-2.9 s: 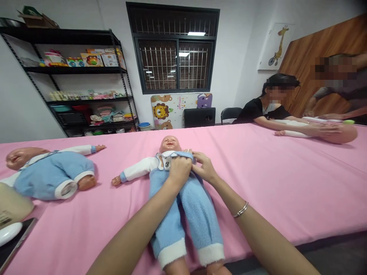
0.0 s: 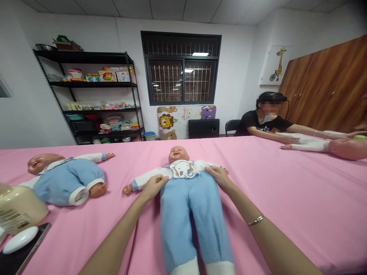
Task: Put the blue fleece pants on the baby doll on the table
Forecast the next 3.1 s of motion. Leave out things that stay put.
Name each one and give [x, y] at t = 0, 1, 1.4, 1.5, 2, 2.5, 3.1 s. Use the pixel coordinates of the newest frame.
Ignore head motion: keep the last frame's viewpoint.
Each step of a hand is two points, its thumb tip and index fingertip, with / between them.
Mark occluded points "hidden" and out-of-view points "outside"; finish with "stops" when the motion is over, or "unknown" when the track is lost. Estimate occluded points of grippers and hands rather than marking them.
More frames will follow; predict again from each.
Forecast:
left hand: [170, 177]/[164, 185] [161, 171]/[157, 178] [167, 176]/[163, 184] [167, 176]/[164, 184] [169, 176]/[166, 184] [162, 170]/[158, 179] [160, 171]/[159, 180]
right hand: [203, 171]/[212, 177] [202, 176]/[209, 181] [203, 175]/[203, 174] [203, 173]/[199, 168] [197, 176]/[189, 170] [201, 173]/[209, 179] [201, 174]/[210, 179]

